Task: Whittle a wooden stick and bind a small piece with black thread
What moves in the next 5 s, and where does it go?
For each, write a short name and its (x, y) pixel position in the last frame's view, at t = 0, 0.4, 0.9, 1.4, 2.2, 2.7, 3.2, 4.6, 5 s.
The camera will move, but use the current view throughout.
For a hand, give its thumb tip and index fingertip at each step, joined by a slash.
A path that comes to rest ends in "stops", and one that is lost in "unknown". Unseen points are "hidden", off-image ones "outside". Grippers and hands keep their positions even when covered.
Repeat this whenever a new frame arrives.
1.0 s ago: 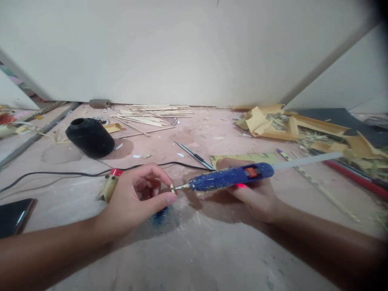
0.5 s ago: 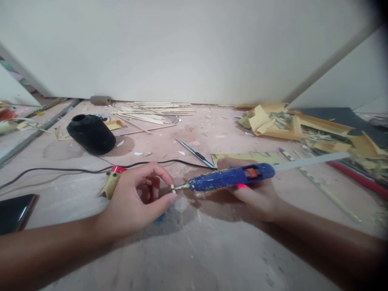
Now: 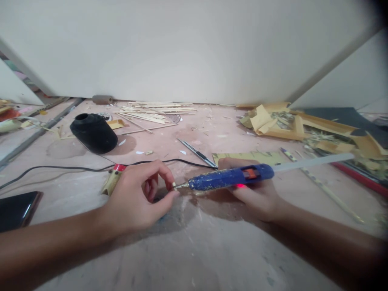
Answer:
blue hot glue gun: (232, 176) (230, 175) (227, 179) (225, 180) (248, 144) (222, 166) (219, 152) (229, 147) (229, 147)
small wooden piece with black thread: (174, 186) (175, 188) (173, 185) (171, 182) (179, 182) (183, 192) (182, 189) (184, 195) (184, 194)
left hand: (172, 192)/(171, 187) (171, 191)/(169, 188) (169, 189)/(169, 185) (168, 184)/(169, 181) (180, 185)/(174, 180) (182, 196)/(177, 192) (183, 193)/(176, 189) (188, 200)/(178, 195) (190, 200)/(177, 195)
right hand: (226, 185)/(233, 190) (225, 184)/(236, 188) (225, 186)/(234, 190) (225, 186)/(233, 190) (223, 153)/(220, 154) (198, 180)/(201, 193) (204, 165)/(204, 177) (189, 198)/(187, 205) (188, 196)/(186, 202)

